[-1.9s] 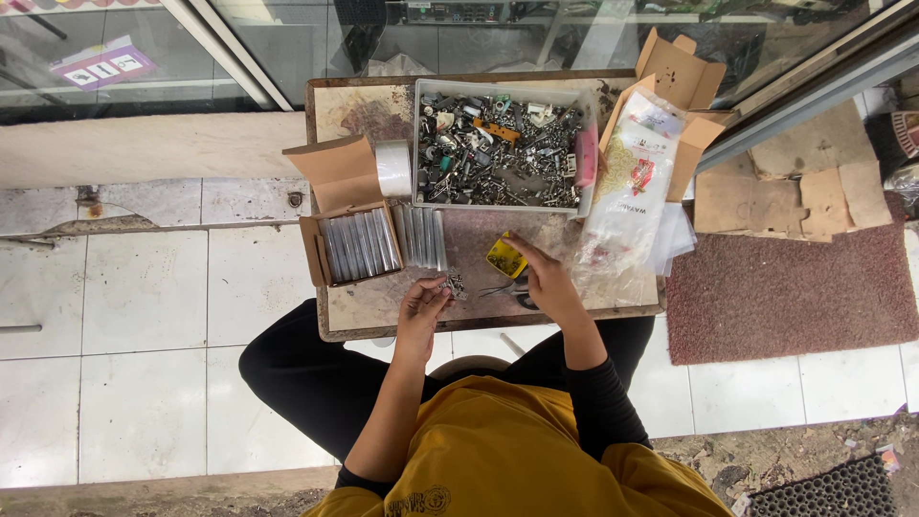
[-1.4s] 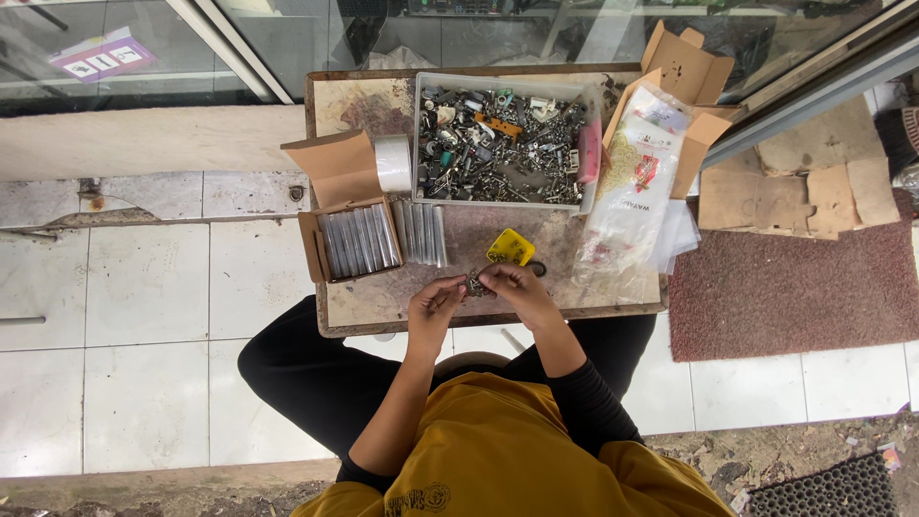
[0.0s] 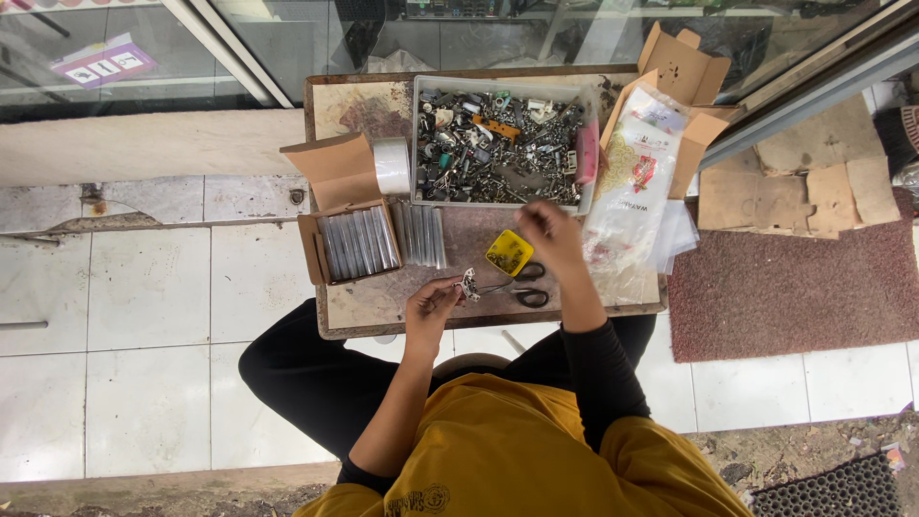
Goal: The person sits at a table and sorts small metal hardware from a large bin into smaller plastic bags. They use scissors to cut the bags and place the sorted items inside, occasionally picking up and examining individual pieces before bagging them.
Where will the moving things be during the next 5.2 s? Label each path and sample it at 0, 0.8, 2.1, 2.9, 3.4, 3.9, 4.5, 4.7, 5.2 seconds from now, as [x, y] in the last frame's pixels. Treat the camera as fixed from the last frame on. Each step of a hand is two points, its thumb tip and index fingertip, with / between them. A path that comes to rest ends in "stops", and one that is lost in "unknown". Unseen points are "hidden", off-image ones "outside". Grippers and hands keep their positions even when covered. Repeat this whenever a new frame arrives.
right hand: [519, 216]/[518, 217] [489, 268]/[475, 255] [475, 283]/[484, 286] [533, 246]/[496, 230] [471, 292]/[474, 284] [480, 282]/[475, 283] [476, 288]/[473, 282] [480, 286]/[475, 284] [535, 233]/[509, 222]

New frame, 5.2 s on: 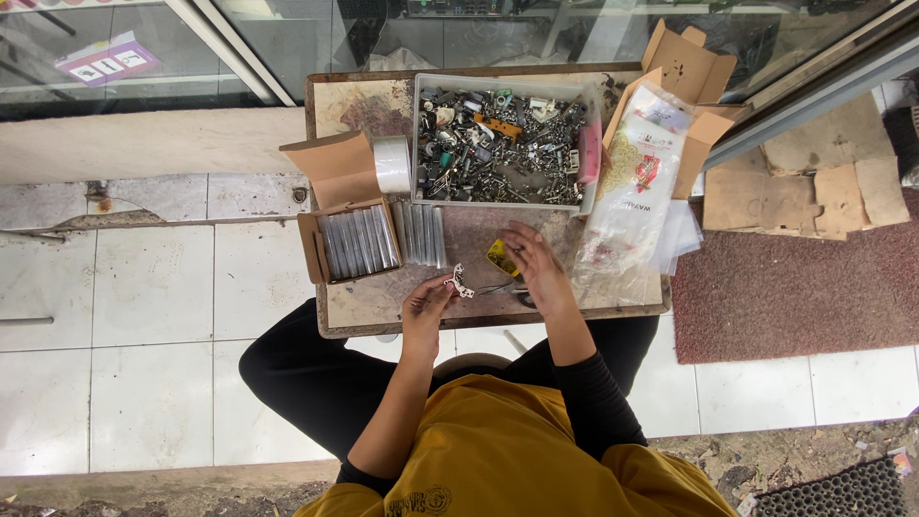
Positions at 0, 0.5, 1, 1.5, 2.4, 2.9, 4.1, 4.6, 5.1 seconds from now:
small silver metal hardware piece: [459, 281] [465, 276] [465, 285] [473, 295] [469, 298] [467, 289] [469, 288] [484, 299] [461, 281]
left hand: [450, 286]/[450, 275] [458, 287]/[457, 275] [456, 290]/[457, 278] [464, 297]/[467, 288] [460, 298]/[461, 289] [459, 293]/[457, 282] [463, 294]/[462, 284] [472, 301]/[477, 291] [454, 288]/[452, 278]
right hand: [536, 233]/[510, 221] [466, 290]/[472, 277] [469, 287]/[472, 288] [486, 295]/[486, 301] [511, 291]/[504, 291] [502, 268]/[500, 266] [470, 282]/[481, 290] [486, 287]/[497, 301] [503, 249]/[513, 254]

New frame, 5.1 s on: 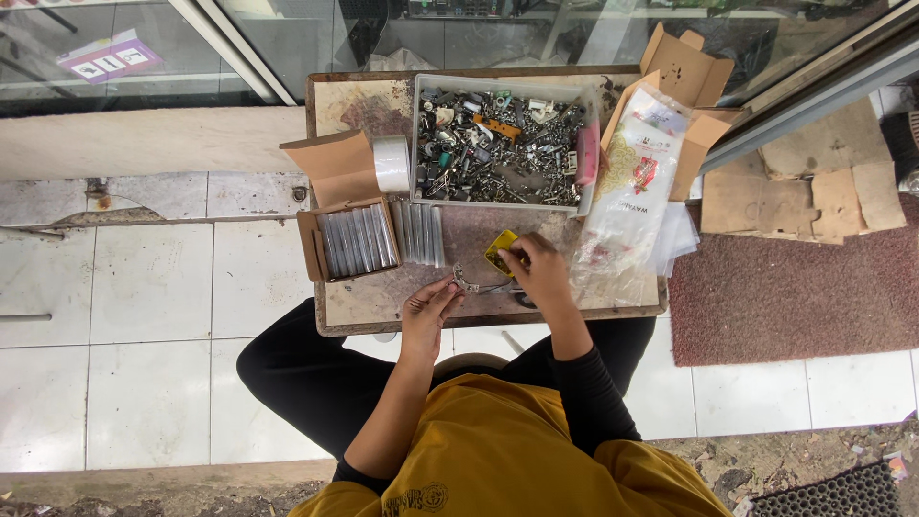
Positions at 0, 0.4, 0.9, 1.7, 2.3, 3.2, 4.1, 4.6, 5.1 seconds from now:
left hand: [453, 288]/[451, 278] [458, 288]/[456, 277] [447, 286]/[445, 275] [438, 287]/[433, 268] [442, 293]/[444, 279] [441, 293]/[447, 282] [431, 293]/[439, 282] stops
right hand: [503, 249]/[513, 255] [470, 281]/[472, 282] [493, 197]/[496, 153] [545, 209]/[550, 210] [522, 198]/[524, 193] [534, 176]/[533, 171] [552, 126]/[548, 122] [538, 116]/[534, 111] [546, 107]/[546, 103]

